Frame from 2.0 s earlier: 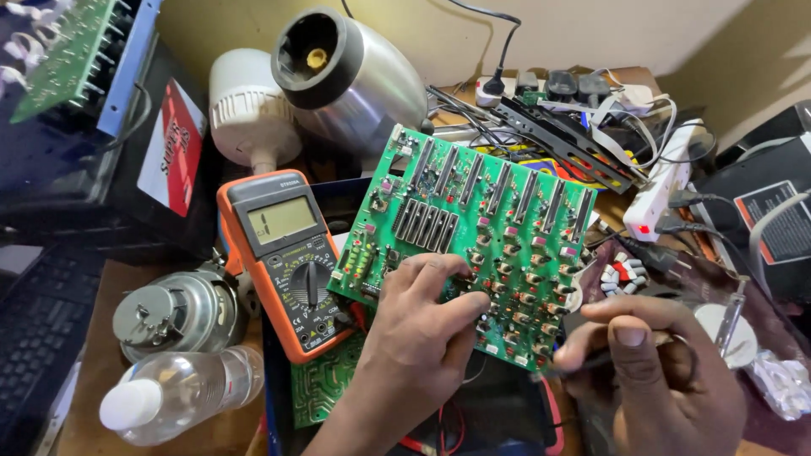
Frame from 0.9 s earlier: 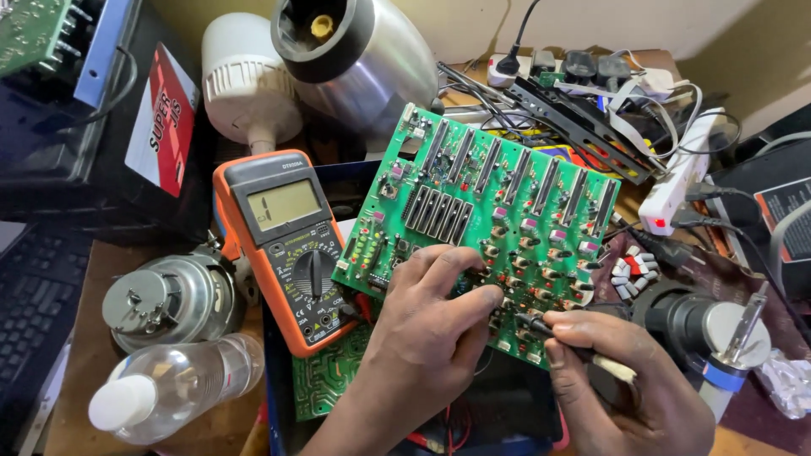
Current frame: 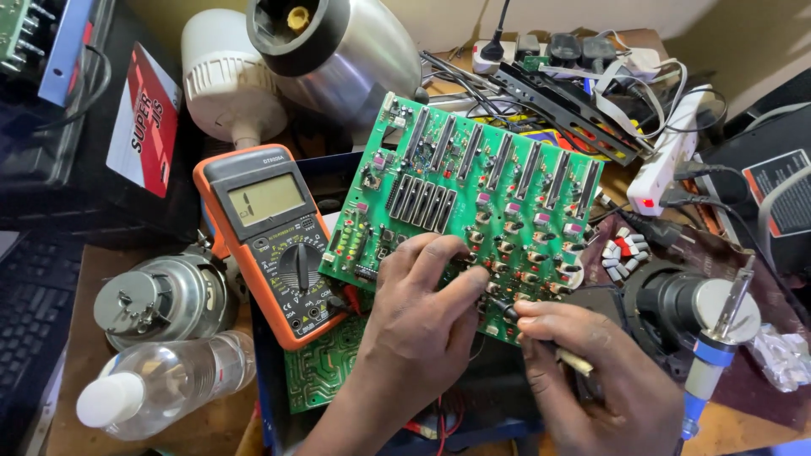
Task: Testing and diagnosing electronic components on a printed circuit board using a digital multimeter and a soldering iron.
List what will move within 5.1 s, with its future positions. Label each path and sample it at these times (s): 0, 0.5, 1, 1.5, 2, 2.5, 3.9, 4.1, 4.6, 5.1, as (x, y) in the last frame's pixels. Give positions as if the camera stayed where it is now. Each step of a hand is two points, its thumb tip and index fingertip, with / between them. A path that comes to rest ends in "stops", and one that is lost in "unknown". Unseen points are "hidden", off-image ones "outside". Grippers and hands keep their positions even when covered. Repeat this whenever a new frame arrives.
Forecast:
thin black and cream screwdriver: (540, 333) (544, 329) (549, 332) (552, 334) (558, 334) (542, 336) (542, 330) (544, 323) stops
left hand: (468, 296)/(477, 287) (463, 303)/(484, 290) (476, 301)/(480, 289) (488, 291)/(477, 292) (485, 284)/(476, 291) (464, 301)/(486, 293) (467, 300)/(478, 286) stops
right hand: (527, 333)/(522, 325) (532, 327)/(526, 319) (533, 327)/(532, 321) (540, 330)/(540, 325) (545, 333)/(546, 327) (529, 334)/(527, 326) (529, 331)/(527, 321) (532, 326)/(531, 310) (536, 334)/(530, 307) (533, 322)/(532, 304)

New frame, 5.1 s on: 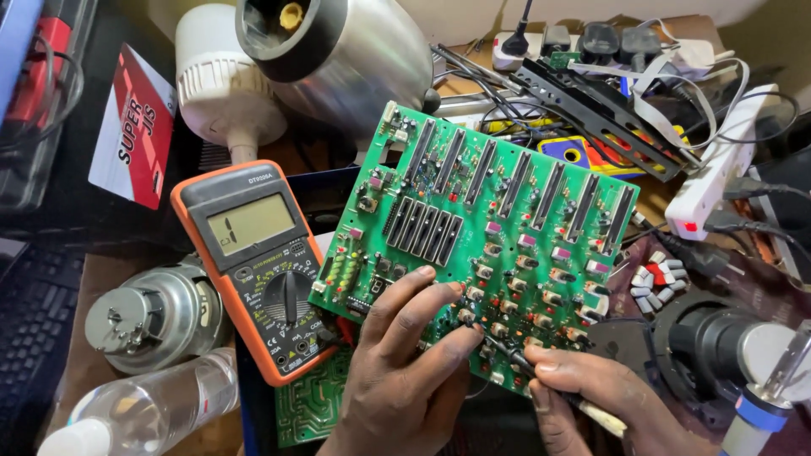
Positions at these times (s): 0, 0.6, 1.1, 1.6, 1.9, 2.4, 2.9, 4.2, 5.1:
thin black and cream screwdriver: (554, 384) (552, 381) (553, 381) (554, 379) (558, 379) (561, 367) stops
right hand: (540, 383)/(539, 364) (538, 378)/(534, 366) (538, 379)/(534, 364) (538, 372)/(537, 363) (542, 373)/(539, 360) (547, 369)/(562, 354) (545, 367)/(562, 356) (547, 365)/(563, 359) (546, 367)/(561, 352)

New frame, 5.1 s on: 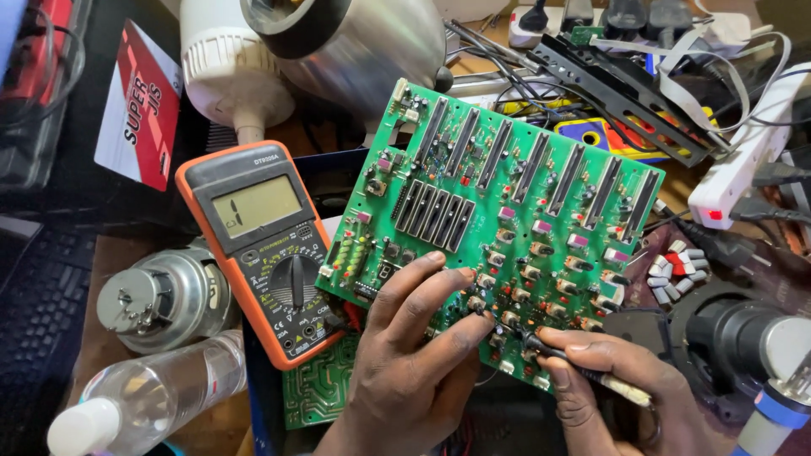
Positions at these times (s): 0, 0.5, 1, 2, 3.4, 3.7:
left hand: (474, 343)/(487, 324) (478, 345)/(489, 321) (475, 345)/(499, 321) (489, 353)/(497, 327) (487, 350)/(487, 325) (482, 346)/(487, 325)
right hand: (558, 362)/(574, 348) (561, 364)/(582, 349) (558, 359)/(576, 347) (558, 370)/(576, 353) (556, 361)/(557, 350) (553, 359)/(556, 351)

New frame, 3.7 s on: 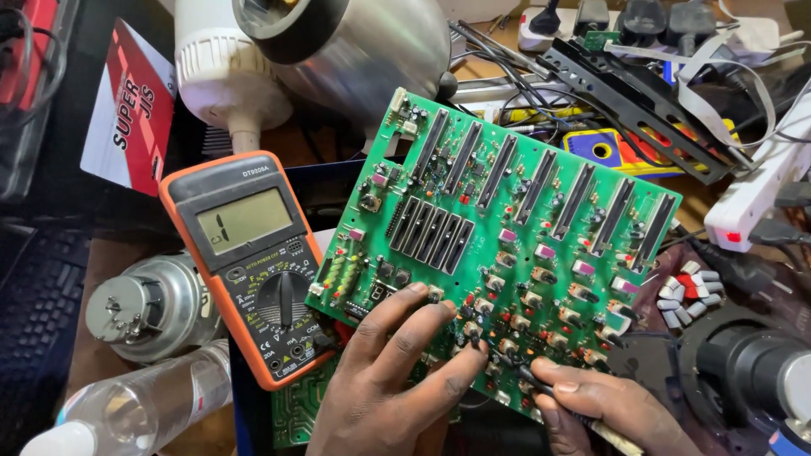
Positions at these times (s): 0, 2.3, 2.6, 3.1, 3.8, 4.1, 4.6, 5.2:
thin black and cream screwdriver: (566, 405) (538, 393) (543, 395) (542, 398) (545, 401) (545, 401) (540, 398) (536, 388)
left hand: (474, 382)/(480, 356) (434, 351)/(484, 352) (479, 374)/(482, 357) (485, 384)/(478, 360) (438, 360)/(483, 359) (476, 374)/(485, 360) (469, 373)/(485, 354) (454, 356)/(481, 356)
right hand: (550, 395)/(553, 389) (559, 441)/(549, 401) (553, 445)/(559, 411) (555, 444)/(561, 421) (556, 418)/(552, 411) (559, 419)/(557, 408) (548, 409)/(545, 404) (541, 438)/(548, 404)

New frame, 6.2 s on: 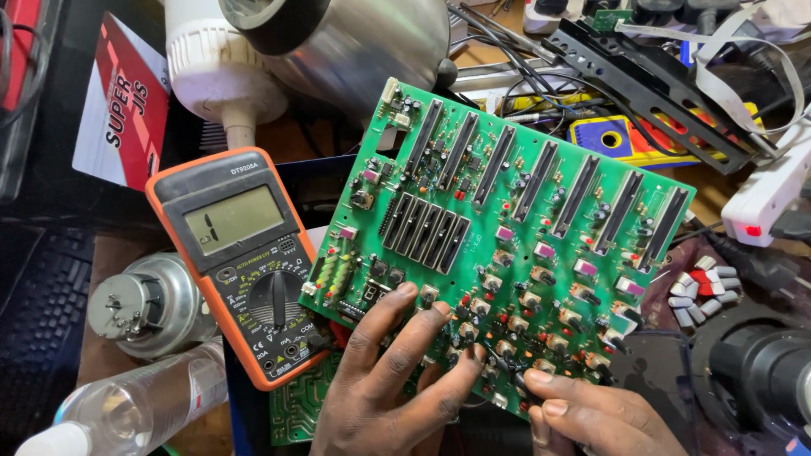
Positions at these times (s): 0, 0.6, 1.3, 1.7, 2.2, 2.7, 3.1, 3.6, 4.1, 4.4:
large green mixer circuit board: (494, 252) (493, 252) (492, 252) (493, 253) (495, 254) (496, 256) (496, 254) (487, 264) (472, 277) (461, 294)
thin black and cream screwdriver: (533, 394) (533, 392) (533, 393) (533, 394) (536, 397) (538, 399) (551, 410) (565, 424) (572, 444) outside
left hand: (460, 363)/(476, 360) (473, 381)/(477, 362) (466, 370)/(476, 362) (468, 375)/(478, 357) (468, 381)/(481, 359) (469, 382)/(484, 355) (471, 389)/(484, 353) (464, 396)/(478, 361) (435, 398)/(469, 371) (423, 410)/(469, 384)
right hand: (540, 434)/(540, 408) (544, 425)/(543, 403) (544, 433)/(537, 405) (550, 430)/(537, 406) (550, 422)/(542, 404) (542, 416)/(537, 406) (542, 409)/(544, 404) (544, 417)/(546, 404) (540, 426)/(546, 423) outside

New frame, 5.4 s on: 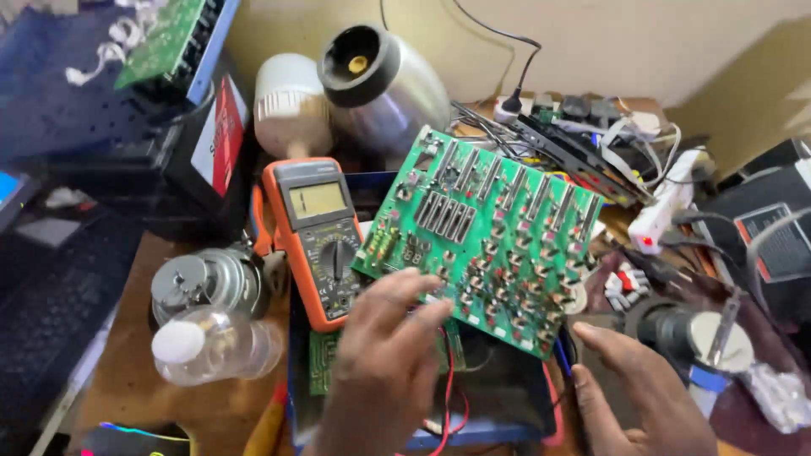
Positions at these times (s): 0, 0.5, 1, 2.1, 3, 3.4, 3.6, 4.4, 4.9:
large green mixer circuit board: (476, 242) (477, 226) (466, 230) (470, 165) (476, 304) (474, 294) stops
blue and grey soldering iron: (707, 377) (689, 353) (663, 342) (607, 281) (610, 309) (560, 320) (534, 326) (531, 338) (517, 359)
left hand: (424, 321)/(443, 301) (458, 322)/(479, 288) (449, 307)/(468, 288) (426, 292)/(398, 223) (401, 300)/(414, 270) (397, 294)/(414, 268) (390, 289)/(414, 273) stops
right hand: (576, 358)/(580, 324) (672, 397)/(719, 383) (611, 361)/(596, 346) (567, 330)/(546, 256) (568, 353)/(582, 313) unknown

